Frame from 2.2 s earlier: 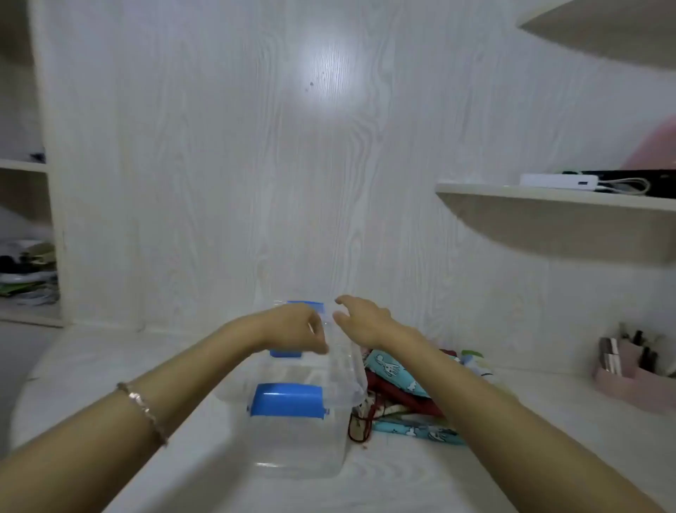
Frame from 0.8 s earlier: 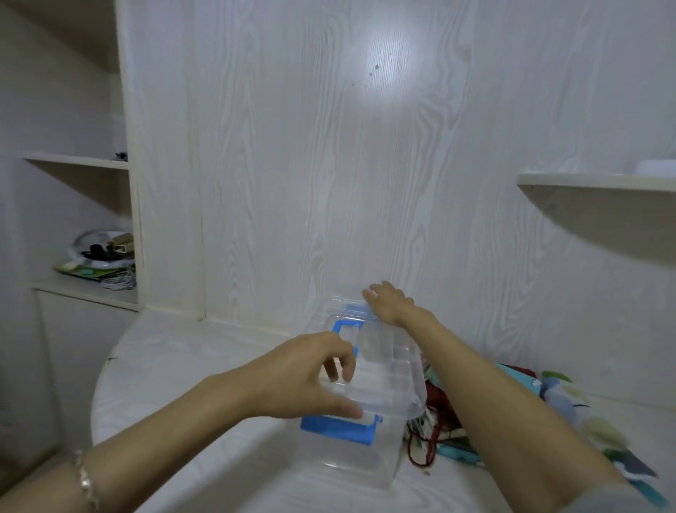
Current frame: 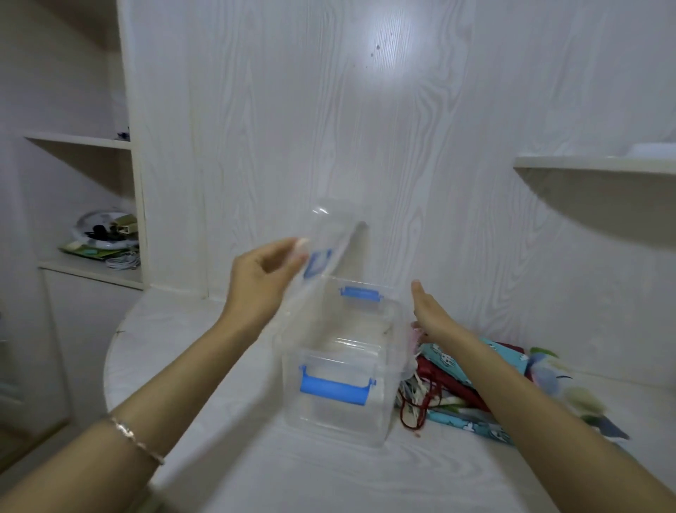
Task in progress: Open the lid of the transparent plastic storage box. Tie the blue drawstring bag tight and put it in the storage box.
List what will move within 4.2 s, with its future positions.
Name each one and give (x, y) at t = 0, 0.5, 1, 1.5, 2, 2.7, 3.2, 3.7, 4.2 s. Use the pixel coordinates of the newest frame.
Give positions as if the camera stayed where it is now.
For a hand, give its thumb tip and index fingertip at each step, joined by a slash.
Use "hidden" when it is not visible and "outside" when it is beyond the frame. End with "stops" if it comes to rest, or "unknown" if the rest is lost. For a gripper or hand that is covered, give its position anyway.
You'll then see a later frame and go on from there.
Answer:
clear plastic lid with blue handle: (315, 259) (253, 349) (266, 341) stops
blue unicorn-print drawstring bag: (481, 360) (481, 360) (481, 360) (481, 360) (501, 346) (529, 412) (549, 416) (561, 449) (549, 431)
left hand: (306, 252)/(305, 237) (198, 355)/(173, 352) (224, 340)/(199, 324) (483, 356)/(486, 324) (452, 368)/(435, 330) (503, 359)/(505, 370) (518, 371)/(486, 383) (517, 354)/(507, 386) (527, 346)/(518, 340)
right hand: (419, 282)/(405, 300) (401, 298)/(393, 311) (429, 289)/(424, 300) (474, 378)/(462, 368) (503, 336)/(493, 346) (510, 350)/(492, 352) (557, 355)/(551, 356) (539, 359)/(539, 380) (524, 369)/(515, 385)

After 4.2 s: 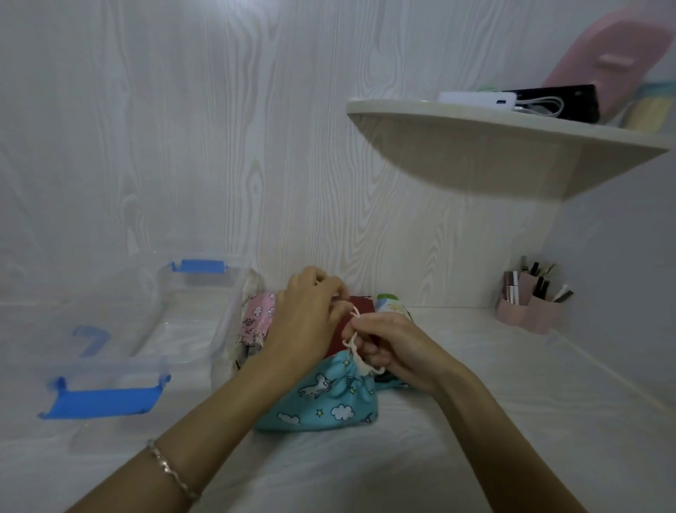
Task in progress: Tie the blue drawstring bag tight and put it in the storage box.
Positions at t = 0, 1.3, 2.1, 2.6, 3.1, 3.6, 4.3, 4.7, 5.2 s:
blue unicorn-print drawstring bag: (327, 397) (333, 396) (327, 415) (327, 408) (327, 415) (331, 415) (335, 415) (335, 415) (336, 409)
left hand: (352, 298)/(347, 293) (354, 320)/(357, 335) (341, 300)/(340, 316) (356, 343)/(326, 316) (354, 347)/(358, 363) (366, 350)/(363, 351) (351, 345)/(349, 354) (359, 344)/(354, 350) (355, 338)/(357, 346)
right hand: (350, 321)/(340, 340) (356, 311)/(346, 306) (346, 339)/(357, 353) (349, 323)/(339, 351) (351, 330)/(341, 330) (356, 317)/(355, 342) (357, 347)/(348, 351) (361, 348)/(352, 348) (358, 339)/(365, 331)

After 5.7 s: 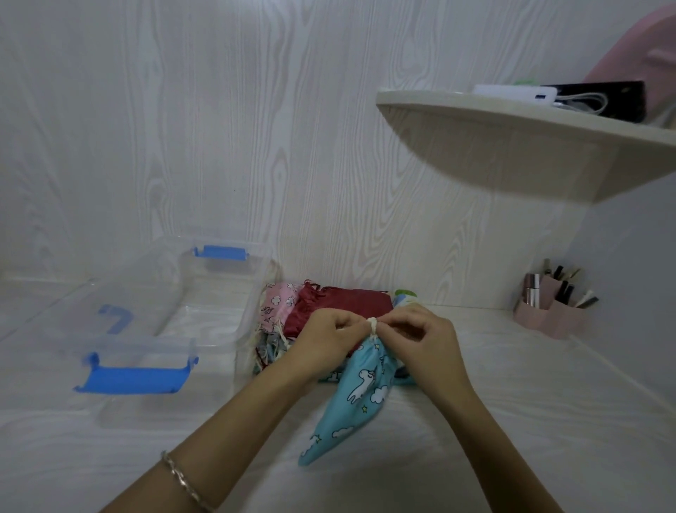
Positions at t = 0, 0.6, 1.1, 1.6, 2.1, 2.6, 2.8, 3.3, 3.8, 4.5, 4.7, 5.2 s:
blue unicorn-print drawstring bag: (355, 397) (363, 398) (345, 399) (346, 396) (349, 396) (347, 402) (346, 402) (347, 399) (341, 400) (339, 411) stops
left hand: (372, 320)/(379, 339) (361, 322)/(366, 331) (367, 318)/(371, 327) (368, 318)/(368, 325) (375, 331)/(384, 315) (369, 340)/(359, 317) (365, 347)/(356, 324) (370, 337)/(357, 330) (368, 336)/(357, 319) (361, 357)/(355, 324) (359, 352)/(357, 323) (356, 348)/(357, 335)
right hand: (374, 326)/(375, 325) (381, 311)/(378, 342) (368, 336)/(355, 343) (363, 338)/(349, 340) (362, 345)/(348, 347) (364, 345)/(368, 338) (361, 342)/(374, 333) (363, 339)/(377, 329) (362, 344)/(366, 333) (359, 345)/(345, 350) (359, 344)/(344, 340) (362, 347)/(375, 333)

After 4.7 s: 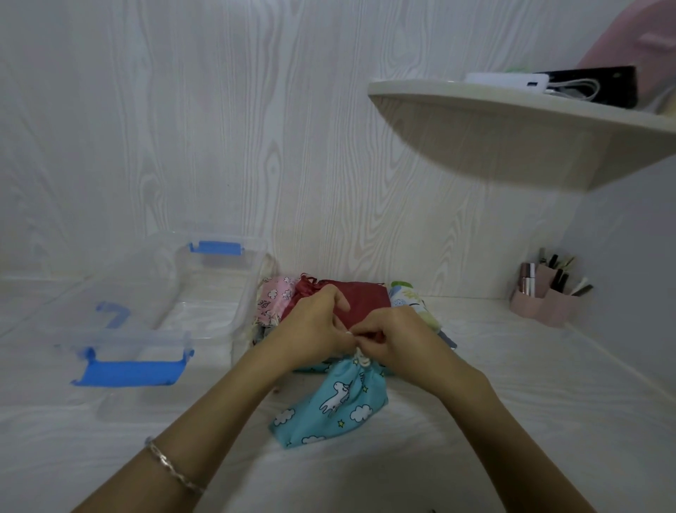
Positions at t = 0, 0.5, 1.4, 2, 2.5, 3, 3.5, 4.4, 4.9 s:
blue unicorn-print drawstring bag: (336, 401) (334, 398) (342, 383) (343, 387) (340, 377) (345, 359) (282, 190) (182, 336) (212, 371)
left hand: (354, 343)/(352, 314) (351, 338)/(352, 325) (363, 319)/(359, 330) (367, 322)/(368, 337) (343, 313)/(344, 315) (339, 281)/(337, 305) (279, 142)/(322, 185) (183, 334)/(186, 318) unknown
right hand: (354, 334)/(339, 331) (357, 337)/(369, 323) (361, 323)/(360, 317) (365, 320)/(362, 324) (384, 318)/(381, 326) (355, 319)/(350, 303) (288, 203)/(277, 183) (189, 296)/(188, 303) (224, 328)/(219, 325)

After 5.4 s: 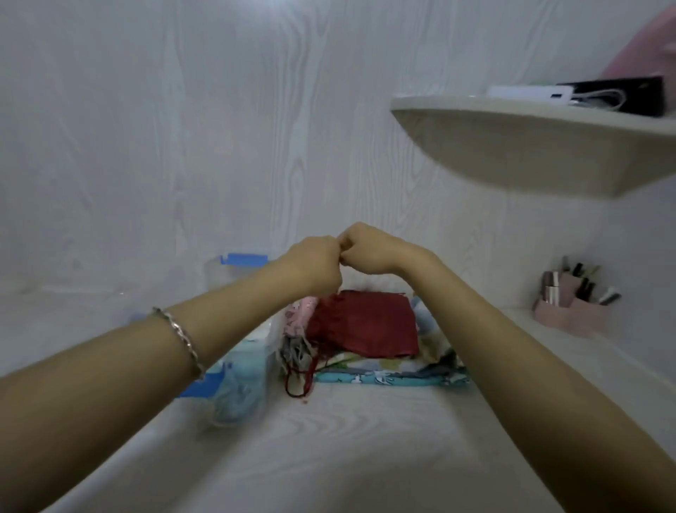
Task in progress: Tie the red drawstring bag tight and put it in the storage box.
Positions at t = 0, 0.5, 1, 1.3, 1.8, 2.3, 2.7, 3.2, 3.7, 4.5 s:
red satin drawstring bag: (364, 323) (364, 323) (390, 320) (385, 329) (399, 327) (383, 364) (394, 387) (397, 379) (398, 388) (383, 436)
left hand: (326, 273)/(328, 279) (337, 336)/(339, 331) (360, 300)/(366, 321) (376, 293)/(390, 307) (374, 272)/(388, 291) (345, 350)/(353, 425) (338, 368)/(345, 383) (318, 336)/(323, 367) (322, 285)/(332, 305) (398, 329)/(391, 359)
right hand: (347, 259)/(338, 271) (391, 337)/(369, 341) (355, 343)/(353, 310) (365, 326)/(368, 297) (352, 331)/(341, 340) (414, 336)/(412, 343) (429, 356)/(429, 362) (445, 346)/(445, 350) (468, 347)/(472, 356) (386, 364)/(391, 377)

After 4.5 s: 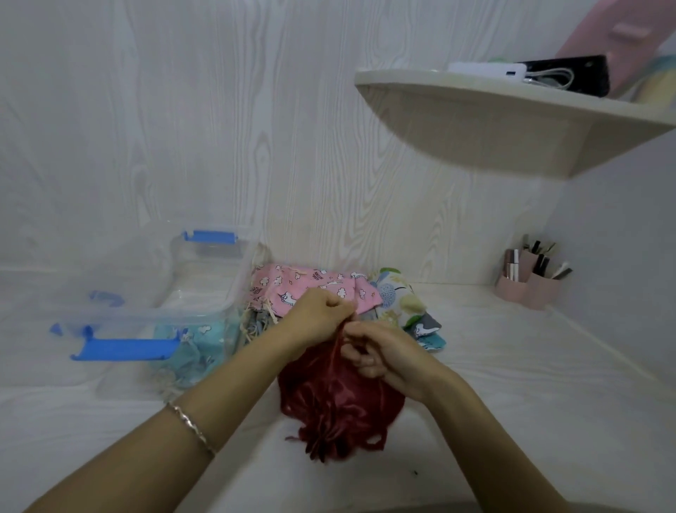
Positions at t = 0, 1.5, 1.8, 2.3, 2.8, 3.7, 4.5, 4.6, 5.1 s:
red satin drawstring bag: (338, 397) (351, 369) (358, 362) (360, 385) (352, 372) (346, 373) (341, 359) stops
left hand: (356, 299)/(349, 327) (331, 300)/(307, 328) (314, 289)/(308, 314) (409, 358)/(392, 362) (359, 307)/(367, 324) (357, 318)/(355, 332) (352, 346)/(369, 358) (358, 350)/(364, 363) (352, 357)/(355, 372)
right hand: (342, 331)/(346, 342) (432, 299)/(412, 312) (428, 305)/(434, 343) (364, 269)/(378, 305) (365, 350)/(354, 349) (356, 341)/(347, 361) (355, 349)/(356, 366) (359, 348)/(356, 352) (362, 364)/(360, 346)

